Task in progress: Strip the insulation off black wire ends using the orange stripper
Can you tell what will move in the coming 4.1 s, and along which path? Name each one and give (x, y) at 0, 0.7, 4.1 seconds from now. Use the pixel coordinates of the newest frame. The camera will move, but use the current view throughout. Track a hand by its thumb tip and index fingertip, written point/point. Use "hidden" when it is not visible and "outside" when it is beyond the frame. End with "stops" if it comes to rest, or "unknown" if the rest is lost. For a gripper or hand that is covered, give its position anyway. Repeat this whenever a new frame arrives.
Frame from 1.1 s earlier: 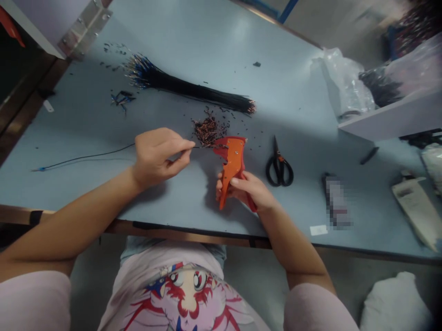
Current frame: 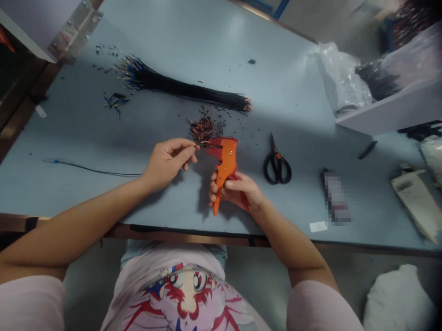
orange wire stripper: (227, 165) (225, 171) (212, 195)
single black wire with blue tip: (124, 175) (137, 182) hidden
left hand: (195, 148)/(197, 149) (209, 169)/(209, 169) unknown
right hand: (226, 184)/(215, 177) (231, 190)/(213, 187) (223, 194)/(220, 193)

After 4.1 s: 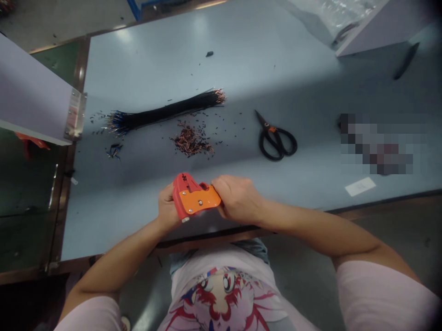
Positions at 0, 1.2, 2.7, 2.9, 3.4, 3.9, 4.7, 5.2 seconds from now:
orange wire stripper: (206, 199) (203, 152) (209, 169) (210, 172) (208, 175) stops
single black wire with blue tip: hidden (156, 151) (125, 224) (102, 238) (104, 235) (108, 232) (110, 231) (111, 228)
right hand: (215, 194)/(215, 194) (199, 173)/(198, 167) (209, 193)/(205, 183) (209, 200)/(204, 191) (209, 203)/(203, 197) (206, 199)/(205, 198) (204, 199)/(209, 200) (204, 200)/(216, 205)

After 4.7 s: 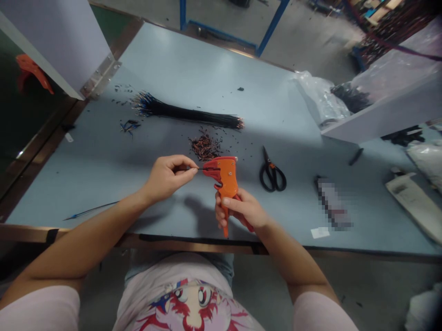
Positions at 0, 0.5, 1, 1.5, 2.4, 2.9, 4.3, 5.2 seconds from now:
orange wire stripper: (229, 184) (230, 185) (242, 173) (229, 180) (225, 184) (225, 183) stops
single black wire with blue tip: (116, 202) (120, 199) (113, 199) (120, 197) (129, 195) (134, 193) (127, 190) (133, 190)
left hand: (196, 170)/(196, 171) (195, 173)/(199, 173) (190, 164)/(192, 164) (196, 166)/(195, 167) (198, 171)/(197, 172) (197, 171)/(198, 173) (191, 163)/(190, 164) (195, 167)/(194, 168)
right hand: (222, 201)/(219, 203) (223, 202)/(226, 210) (237, 183)/(238, 194) (226, 199)/(217, 198) (220, 198)/(216, 203) (219, 195)/(221, 206) (219, 200)/(212, 187) (222, 198)/(208, 191)

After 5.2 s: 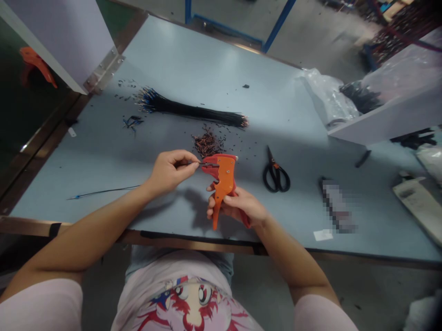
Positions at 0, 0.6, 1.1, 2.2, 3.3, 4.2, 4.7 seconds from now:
orange wire stripper: (225, 181) (226, 182) (226, 183) (228, 185) (232, 171) (227, 180) (228, 179)
single black wire with blue tip: (135, 187) (137, 187) (138, 188) (141, 187) (122, 185) (138, 189) (147, 190)
left hand: (198, 165)/(197, 166) (199, 169)/(199, 170) (199, 168)/(199, 169) (199, 171)/(200, 175) (191, 154)/(190, 155) (202, 165)/(201, 168) (207, 176)/(209, 177)
right hand: (225, 198)/(211, 189) (225, 199)/(213, 195) (225, 200)/(212, 197) (219, 200)/(223, 207) (234, 184)/(224, 182) (225, 193)/(215, 189) (227, 195)/(215, 189)

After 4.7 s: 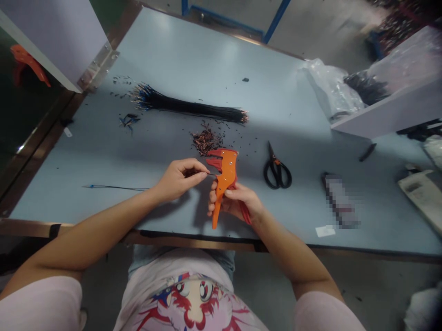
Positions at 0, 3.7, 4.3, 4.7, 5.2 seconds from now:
orange wire stripper: (227, 177) (212, 189) (253, 155) (241, 161) (239, 161)
single black wire with blue tip: (144, 189) hidden (105, 209) (118, 193) (139, 180)
left hand: (206, 174)/(207, 175) (215, 192)/(209, 187) (189, 150)/(187, 148) (182, 147)/(187, 145) (194, 158)/(199, 156)
right hand: (226, 193)/(215, 187) (222, 194)/(221, 193) (240, 171)/(243, 165) (234, 174)/(232, 170) (235, 174)/(225, 166)

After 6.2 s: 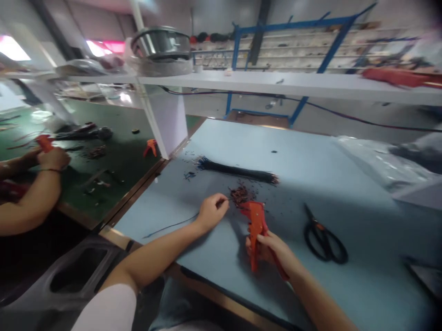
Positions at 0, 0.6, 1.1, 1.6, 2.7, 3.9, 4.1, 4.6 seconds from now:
orange wire stripper: (258, 228) (262, 226) (262, 229) (262, 229) (263, 229) (263, 231) (263, 231) (282, 219)
single black wire with blue tip: (187, 221) (189, 219) (193, 212) (196, 214) (198, 214) (200, 213) (200, 214) (194, 211)
left hand: (228, 202)/(229, 204) (229, 203)/(229, 204) (230, 205)/(234, 205) (234, 211)/(239, 212) (237, 215)/(239, 215) (236, 216)/(238, 218) (236, 216)/(238, 219) (230, 202)/(232, 203)
right hand: (256, 236)/(251, 234) (261, 232)/(252, 226) (260, 239)/(251, 237) (261, 238)/(251, 238) (261, 237)/(253, 244) (256, 242)/(258, 252) (257, 240)/(262, 256) (278, 224)/(273, 229)

